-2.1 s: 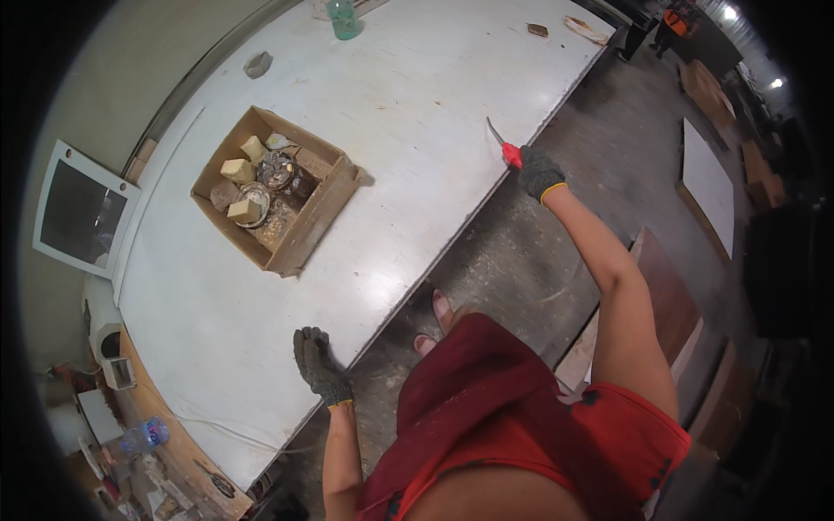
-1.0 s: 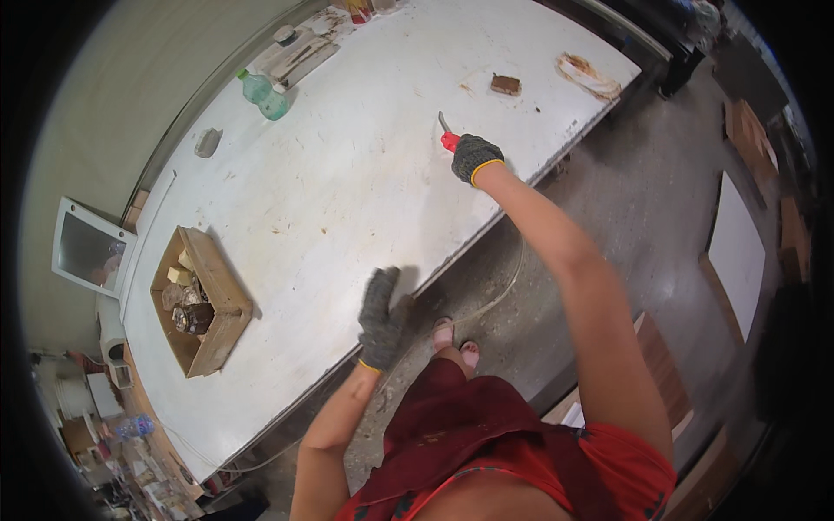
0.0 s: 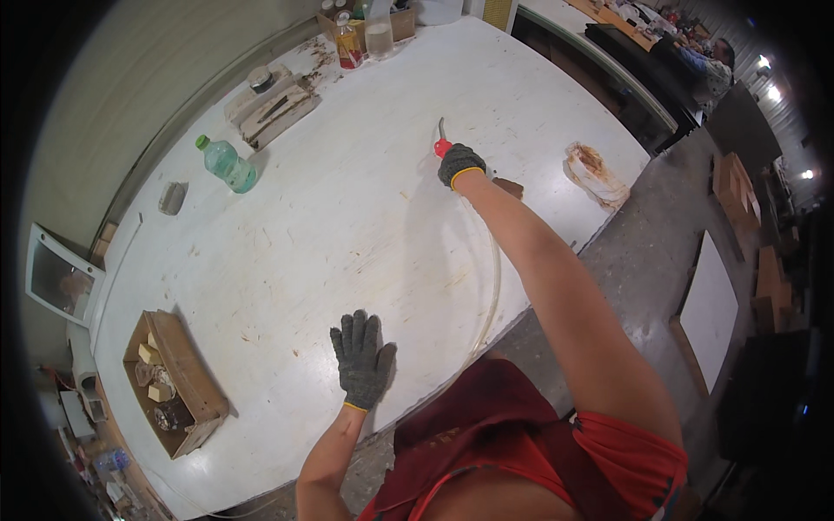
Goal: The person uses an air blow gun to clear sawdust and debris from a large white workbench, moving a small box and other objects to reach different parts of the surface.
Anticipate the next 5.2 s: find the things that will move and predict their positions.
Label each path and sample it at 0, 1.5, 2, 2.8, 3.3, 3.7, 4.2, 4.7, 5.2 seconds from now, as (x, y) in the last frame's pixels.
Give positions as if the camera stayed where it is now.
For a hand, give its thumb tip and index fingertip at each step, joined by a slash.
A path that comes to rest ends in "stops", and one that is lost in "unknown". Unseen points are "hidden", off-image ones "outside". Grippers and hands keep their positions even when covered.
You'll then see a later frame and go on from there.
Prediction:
red air blow gun: (443, 148) (502, 256) (555, 280) (516, 111) (439, 103) (329, 153) (335, 113) (330, 89) (322, 82)
clear air hose: (490, 319) (492, 384) (494, 394) (537, 264) (530, 234) (474, 262) (437, 259) (427, 215) (418, 211)
small brown block: (511, 188) (511, 188) (511, 188) (470, 176) (450, 183) stops
left hand: (388, 349)/(371, 322) (384, 340)/(369, 314) (439, 279)/(427, 250) (470, 195)/(436, 169) (408, 221)/(374, 205) (340, 208)/(316, 205) (343, 193)/(312, 191) (318, 208)/(293, 211) (311, 211)/(293, 211)
right hand: (448, 167)/(451, 160) (514, 284)/(517, 257) (567, 298)/(567, 278) (520, 126)/(514, 116) (454, 112)/(444, 111) (348, 157)/(347, 155) (347, 117)/(349, 110) (340, 98)/(342, 91) (331, 97)/(329, 86)

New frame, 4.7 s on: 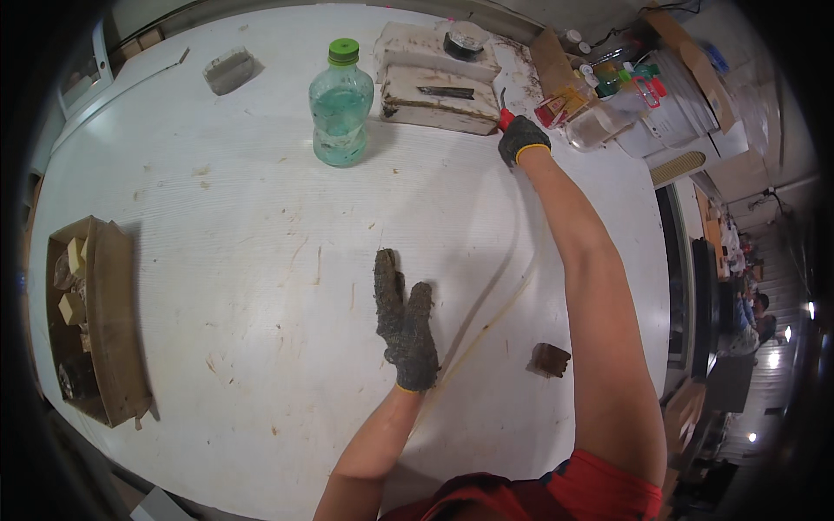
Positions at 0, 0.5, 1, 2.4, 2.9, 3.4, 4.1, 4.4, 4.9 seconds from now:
red air blow gun: (507, 120) (506, 106) (529, 166) (484, 90) (406, 41) (497, 125) (539, 179) (544, 178) (529, 212)
clear air hose: (485, 332) (480, 320) (499, 373) (497, 375) (458, 273) (506, 383) (501, 390) (487, 382) (495, 426)
left hand: (421, 290)/(383, 257) (411, 291)/(383, 258) (408, 283)/(382, 254) (339, 270)/(314, 253) (346, 269)/(320, 251) (341, 267)/(320, 250) stops
right hand: (509, 141)/(514, 133) (502, 130)/(506, 114) (530, 187)/(539, 176) (496, 120)/(493, 82) (406, 59)/(419, 61) (501, 156)/(507, 124) (538, 203)/(548, 193) (541, 202)/(552, 193) (539, 235)/(546, 222)

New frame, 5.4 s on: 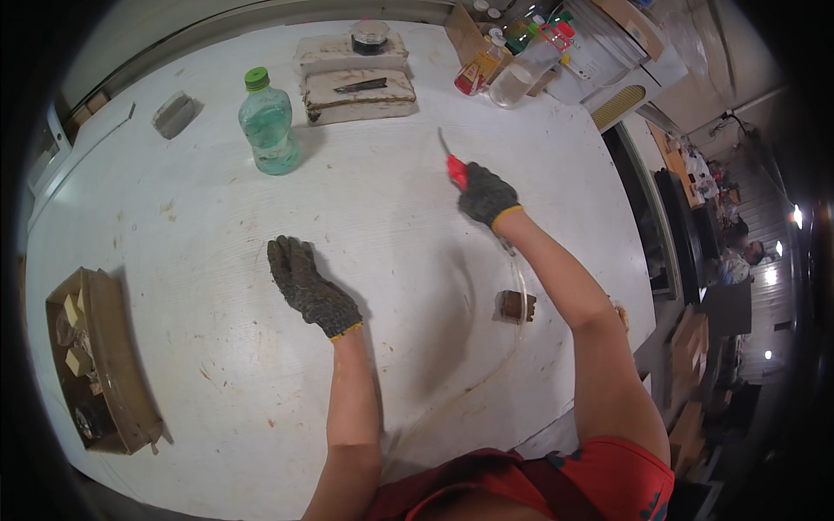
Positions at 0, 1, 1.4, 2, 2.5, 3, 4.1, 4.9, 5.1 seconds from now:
red air blow gun: (457, 172) (557, 169) (592, 180) (623, 242) (617, 241) (596, 170) (561, 129) (562, 155) (565, 171)
clear air hose: (476, 386) (503, 333) (526, 327) (569, 404) (596, 369) (592, 309) (583, 291) (601, 307) (606, 322)
left hand: (297, 254)/(275, 244) (461, 386)/(449, 362) (467, 429)/(469, 420) (505, 465)/(509, 453) (552, 431)/(552, 422) (581, 384)/(575, 376) (580, 374)/(574, 367) (584, 374)/(576, 368) (581, 385)/(575, 377)
right hand: (469, 191)/(472, 177) (560, 187)/(559, 184) (591, 196)/(586, 183) (626, 263)/(622, 248) (622, 253)/(620, 245) (600, 183)/(596, 174) (567, 145)/(562, 139) (570, 168)/(564, 159) (574, 187)/(568, 174)

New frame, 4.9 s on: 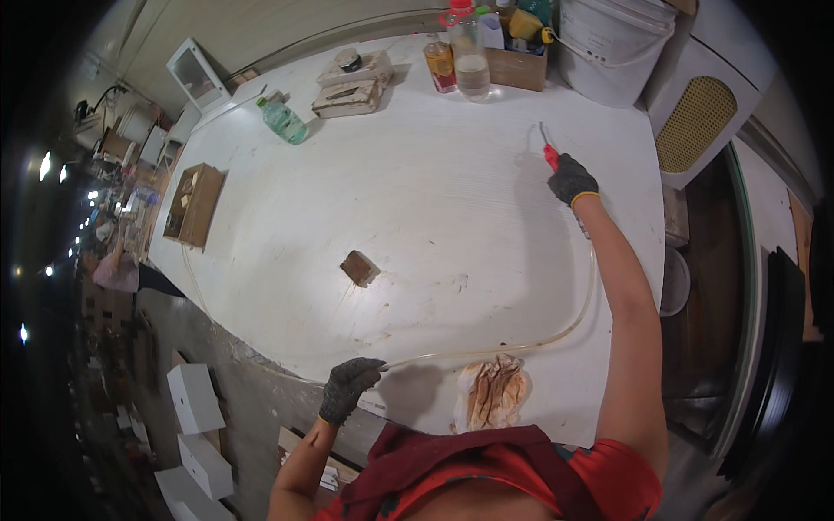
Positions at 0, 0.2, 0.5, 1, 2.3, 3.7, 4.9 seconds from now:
red air blow gun: (551, 158) (546, 177) (593, 247) (563, 323) (384, 392) (259, 167) (320, 110)
clear air hose: (489, 350) (484, 373) (464, 416) (419, 448) (286, 431) (221, 282) (242, 237)
left hand: (375, 375)/(382, 368) (373, 386)/(379, 377) (365, 407)/(372, 398) (352, 423)/(360, 414) (252, 422)/(257, 414) (185, 308)/(188, 305) (208, 278)/(209, 274)
right hand: (558, 175)/(562, 165) (552, 199)/(557, 184) (595, 273)/(604, 248) (565, 350)/(582, 319) (373, 407)/(378, 384) (259, 177)/(269, 169) (314, 118)/(327, 114)

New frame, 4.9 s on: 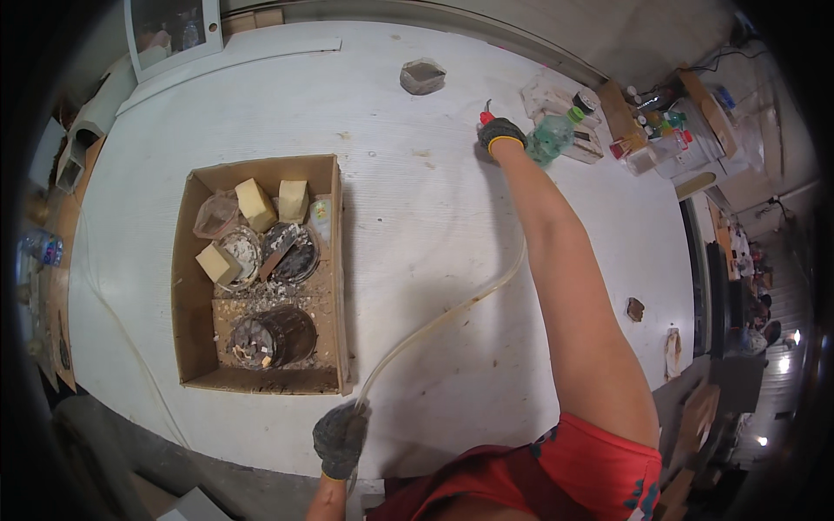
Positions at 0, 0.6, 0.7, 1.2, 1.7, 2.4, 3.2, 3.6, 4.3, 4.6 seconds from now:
red air blow gun: (486, 120) (391, 143) (376, 117) (415, 168) (595, 227) (615, 201) (609, 175) (631, 210) (601, 245) (607, 249)
clear air hose: (437, 320) (440, 353) (425, 340) (443, 362) (516, 373) (546, 324) (544, 316) (551, 322) (553, 369) (553, 408)
left hand: (360, 420)/(360, 412) (360, 416)/(361, 408) (359, 416)/(360, 408) (352, 411)/(351, 401) (431, 415)/(434, 405) (470, 379)/(470, 368) (469, 376)/(467, 367) (473, 372)/(472, 364) (471, 383)/(468, 375) (458, 453)/(457, 442)
right hand: (479, 127)/(488, 126) (396, 152)/(409, 149) (383, 130)/(391, 128) (419, 179)/(429, 170) (591, 240)/(594, 238) (610, 210)/(611, 209) (603, 188)/(605, 187) (625, 219)/(625, 219) (596, 258)/(599, 257) (598, 261)/(601, 259)

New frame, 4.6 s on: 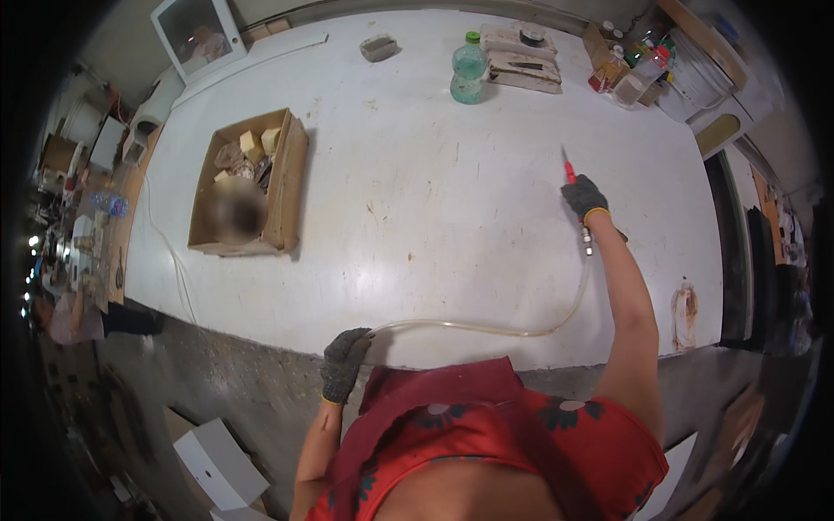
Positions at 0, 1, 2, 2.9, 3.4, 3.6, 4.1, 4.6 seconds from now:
red air blow gun: (569, 173) (395, 315) (228, 300) (190, 209) stops
clear air hose: (482, 328) (333, 415) (193, 448) (158, 306) (178, 329) (178, 331) (174, 330) (177, 339)
left hand: (365, 343)/(368, 334) (301, 445)/(295, 439) (124, 453)/(123, 447) (118, 326)/(122, 325) (152, 321)/(150, 312) (159, 322)/(149, 305) (158, 313)/(154, 301) (160, 319)/(157, 309)
right hand: (564, 188)/(573, 189) (397, 330)/(395, 324) (219, 305)/(221, 299) (193, 259)/(186, 239) (210, 272)/(203, 261) (204, 278)/(196, 262) (195, 289)/(193, 268) (196, 286)/(191, 269)

